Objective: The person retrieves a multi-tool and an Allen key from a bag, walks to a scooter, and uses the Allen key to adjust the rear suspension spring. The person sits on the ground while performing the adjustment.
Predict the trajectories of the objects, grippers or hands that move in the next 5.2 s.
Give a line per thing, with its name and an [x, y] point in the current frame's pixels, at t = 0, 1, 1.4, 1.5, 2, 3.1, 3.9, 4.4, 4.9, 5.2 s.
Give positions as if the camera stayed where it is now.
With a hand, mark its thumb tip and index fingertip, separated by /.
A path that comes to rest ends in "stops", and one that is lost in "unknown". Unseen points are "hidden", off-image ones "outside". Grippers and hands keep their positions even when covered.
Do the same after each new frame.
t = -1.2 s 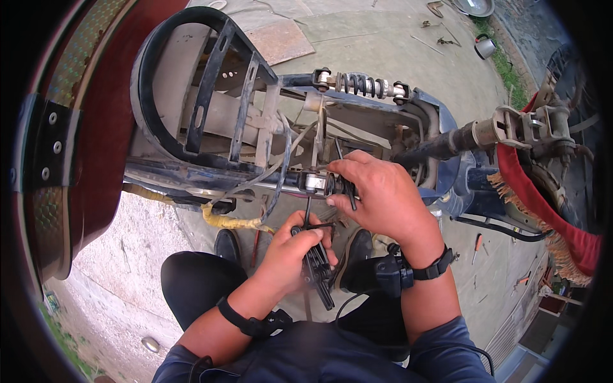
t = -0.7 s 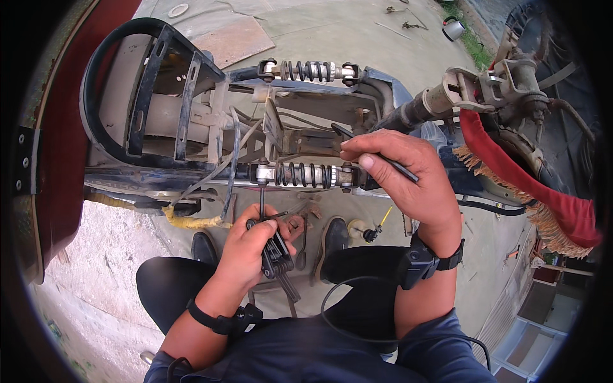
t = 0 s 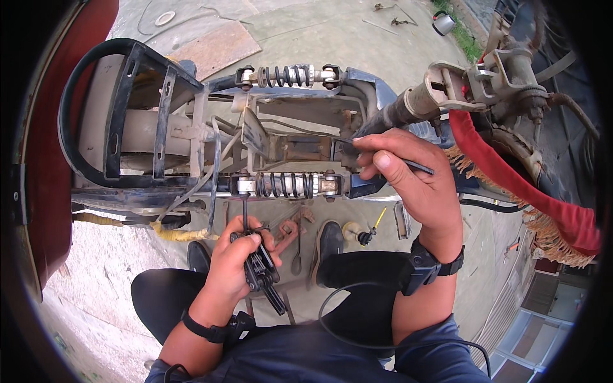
black folding multi-tool: [259, 264] [257, 270] [258, 269] [258, 269] [258, 266] [259, 263] [256, 266] [284, 261] [307, 260] [308, 260]
black L-shaped Allen key: [391, 156] [361, 175] [345, 170] [345, 172] [347, 172] [348, 170] [348, 169] [353, 172] [362, 189] [346, 228]
left hand: [254, 238]/[257, 226] [255, 247]/[259, 231] [256, 245]/[260, 232] [256, 245]/[260, 232] [249, 240]/[261, 224] [252, 235]/[263, 222] [252, 242]/[272, 233] [290, 247]/[288, 232] [306, 253]/[300, 232] [310, 260]/[303, 236]
right hand: [374, 156]/[361, 143] [355, 180]/[340, 168] [348, 181]/[331, 164] [348, 184]/[331, 167] [344, 201]/[332, 168] [344, 197]/[336, 168] [343, 195]/[334, 165] [350, 188]/[338, 163] [357, 253]/[346, 197] [335, 296]/[342, 240]

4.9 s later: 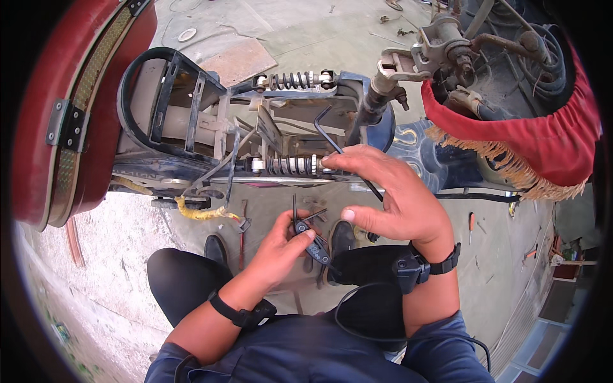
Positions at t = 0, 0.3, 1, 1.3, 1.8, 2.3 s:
black folding multi-tool: [311, 240] [312, 239] [303, 295] [295, 285] [322, 235] [327, 227]
black L-shaped Allen key: [346, 157] [340, 198] [298, 276] [268, 250] [253, 228] [254, 225]
left hand: [310, 231]/[307, 215] [313, 237]/[309, 218] [272, 249]/[294, 249] [227, 219]/[245, 224] [221, 189]/[241, 195] [220, 188]/[241, 193]
right hand: [345, 213]/[334, 164] [331, 264]/[338, 211] [303, 317]/[297, 291] [295, 300]/[286, 279] [326, 220]/[321, 218] [329, 205]/[324, 212]

